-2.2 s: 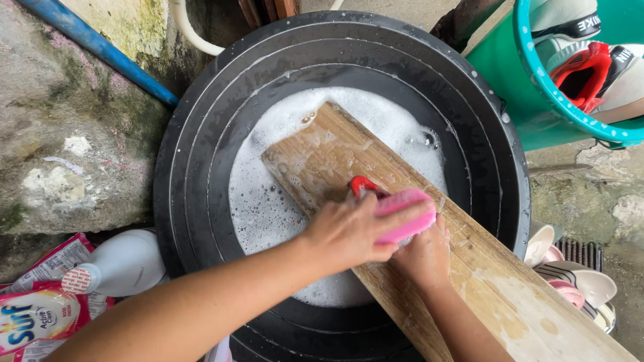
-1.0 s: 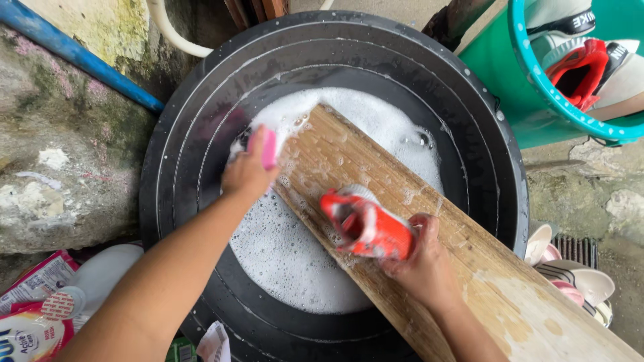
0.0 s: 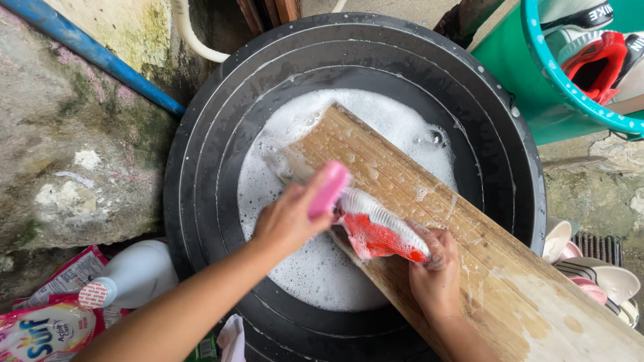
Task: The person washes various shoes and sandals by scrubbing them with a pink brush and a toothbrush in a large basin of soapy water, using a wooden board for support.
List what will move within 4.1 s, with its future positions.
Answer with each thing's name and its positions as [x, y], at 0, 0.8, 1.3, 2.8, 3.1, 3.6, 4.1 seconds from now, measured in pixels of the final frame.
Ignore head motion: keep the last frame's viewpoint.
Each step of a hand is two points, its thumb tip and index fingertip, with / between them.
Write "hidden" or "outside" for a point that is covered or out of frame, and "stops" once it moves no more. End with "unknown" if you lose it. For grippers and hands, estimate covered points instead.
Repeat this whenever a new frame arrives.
red sneaker with white sole: [382, 229] [385, 222] [392, 205] [392, 214] [379, 226] [382, 241] [453, 206]
pink scrub brush: [329, 190] [332, 166] [411, 245] [375, 171] [351, 153] [361, 184] [437, 174]
left hand: [328, 218]/[327, 164] [336, 186]/[319, 137] [392, 264]/[430, 228] [393, 181]/[375, 124] [364, 179]/[354, 123] [372, 206]/[360, 150] [433, 222]/[472, 165]
right hand: [415, 255]/[410, 224] [414, 247]/[416, 224] [418, 248]/[425, 222] [380, 255]/[405, 198] [406, 222]/[430, 171] [380, 238]/[405, 202] [426, 195]/[445, 160]

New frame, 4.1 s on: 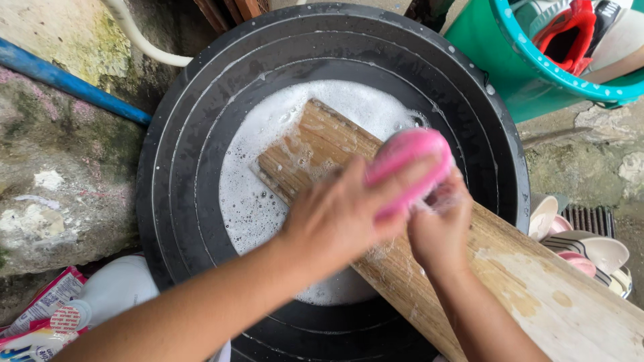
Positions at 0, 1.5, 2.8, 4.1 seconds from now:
red sneaker with white sole: [428, 201] [373, 207] [391, 204] [424, 201]
pink scrub brush: [406, 171] [359, 121] [304, 124] [304, 124]
left hand: [405, 220]/[433, 160] [367, 160]/[371, 104] [263, 145]/[260, 128] [358, 226]/[349, 229]
right hand: [400, 192]/[417, 156] [373, 216]/[389, 176] [398, 231]/[428, 190] [478, 174]/[421, 163]

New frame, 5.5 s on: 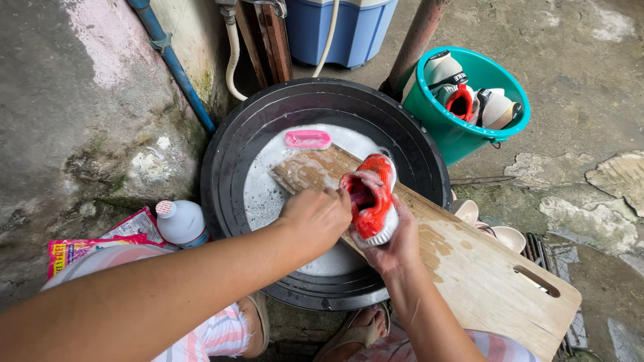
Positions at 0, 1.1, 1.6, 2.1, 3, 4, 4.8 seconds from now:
red sneaker with white sole: [372, 198] [375, 187] [371, 186] [373, 185] [369, 176] [378, 166] [356, 181]
purple toothbrush: [354, 200] [344, 186] [344, 190] [343, 212] [336, 205] [361, 222] [339, 200]
left hand: [329, 214]/[336, 189] [314, 208]/[317, 186] [325, 210]/[329, 186] [326, 220]/[321, 223] [299, 227]/[326, 195] [342, 243]/[339, 237] [318, 222]/[327, 197]
right hand: [395, 195]/[373, 187] [398, 190]/[377, 181] [393, 187]/[373, 179] [389, 196]/[357, 187] [398, 176]/[366, 172] [408, 173]/[386, 169] [385, 183]/[372, 182]

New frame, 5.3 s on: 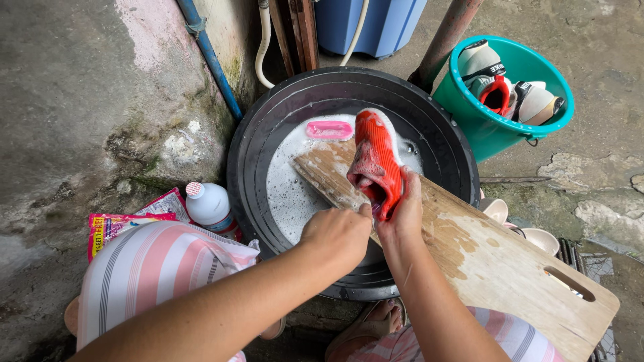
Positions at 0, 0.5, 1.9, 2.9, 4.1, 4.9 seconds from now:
red sneaker with white sole: [376, 163] [398, 157] [400, 158] [411, 153] [400, 148] [388, 160]
purple toothbrush: [373, 208] [380, 201] [384, 203] [377, 210] [370, 183] hidden
left hand: [354, 225]/[357, 213] [352, 220]/[361, 201] [365, 218]/[363, 215] [340, 234]/[344, 227] [367, 189]/[358, 206] [366, 195]/[364, 196]
right hand: [407, 169]/[390, 165] [427, 168]/[407, 157] [432, 164]/[410, 155] [430, 156]/[398, 153] [418, 166]/[388, 155] [412, 156]/[381, 149]

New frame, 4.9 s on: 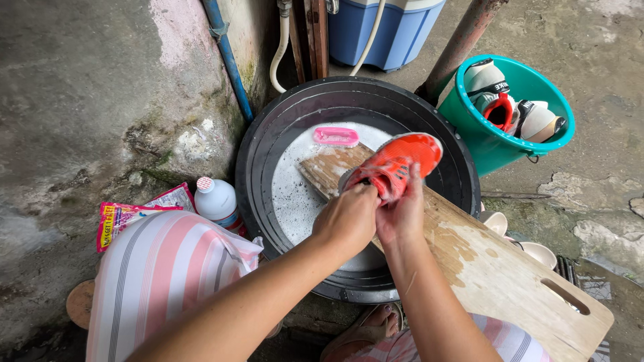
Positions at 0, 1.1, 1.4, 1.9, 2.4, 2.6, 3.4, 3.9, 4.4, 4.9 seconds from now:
red sneaker with white sole: [396, 167] [404, 183] [403, 181] [397, 180] [394, 186] [385, 182] [396, 187] [396, 187] [393, 182] [387, 185]
purple toothbrush: hidden hidden hidden hidden hidden hidden [384, 213] [369, 206] [358, 201] [378, 216]
left hand: [374, 199]/[372, 200] [363, 229]/[376, 212] [376, 200]/[378, 205] [361, 218]/[375, 211] [373, 214]/[383, 212] [355, 210]/[367, 209] [379, 219]/[384, 208] [361, 216]/[366, 209] [352, 213]/[363, 211] [378, 220]/[379, 212]
right hand: [420, 164]/[390, 156] [443, 172]/[412, 163] [445, 180]/[407, 164] [441, 157]/[412, 161] [437, 171]/[421, 173] [435, 175]/[424, 177] [446, 177]/[425, 175] [444, 179]/[421, 175] [441, 180]/[420, 174] [437, 177]/[412, 171]

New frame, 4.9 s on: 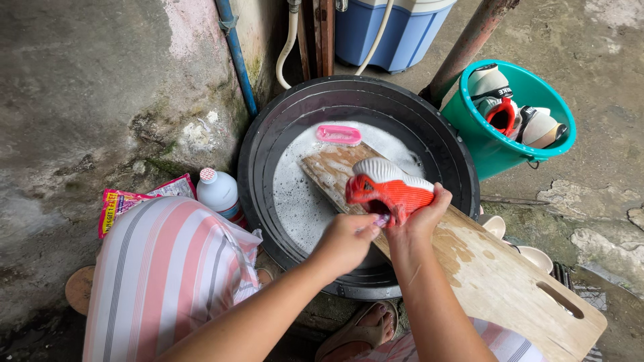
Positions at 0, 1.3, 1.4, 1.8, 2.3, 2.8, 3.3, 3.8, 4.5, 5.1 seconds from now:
red sneaker with white sole: [390, 189] [382, 195] [374, 193] [378, 196] [379, 198] [387, 194] [387, 193] [396, 191] [399, 189] [400, 197]
left hand: [380, 224]/[381, 216] [347, 230]/[364, 218] [348, 227]/[357, 222] [358, 232]/[361, 232] [359, 230]/[368, 228] [371, 228]/[379, 214] [348, 230]/[369, 206] [349, 235]/[376, 207] [348, 225]/[365, 198] [370, 239]/[381, 227]
right hand: [441, 183]/[416, 176] [430, 179]/[411, 179] [424, 176]/[406, 177] [425, 177]/[407, 181] [419, 175]/[403, 175] [437, 176]/[411, 177] [440, 183]/[409, 176] [448, 187]/[421, 176] [455, 188]/[425, 179] [454, 192]/[416, 179]

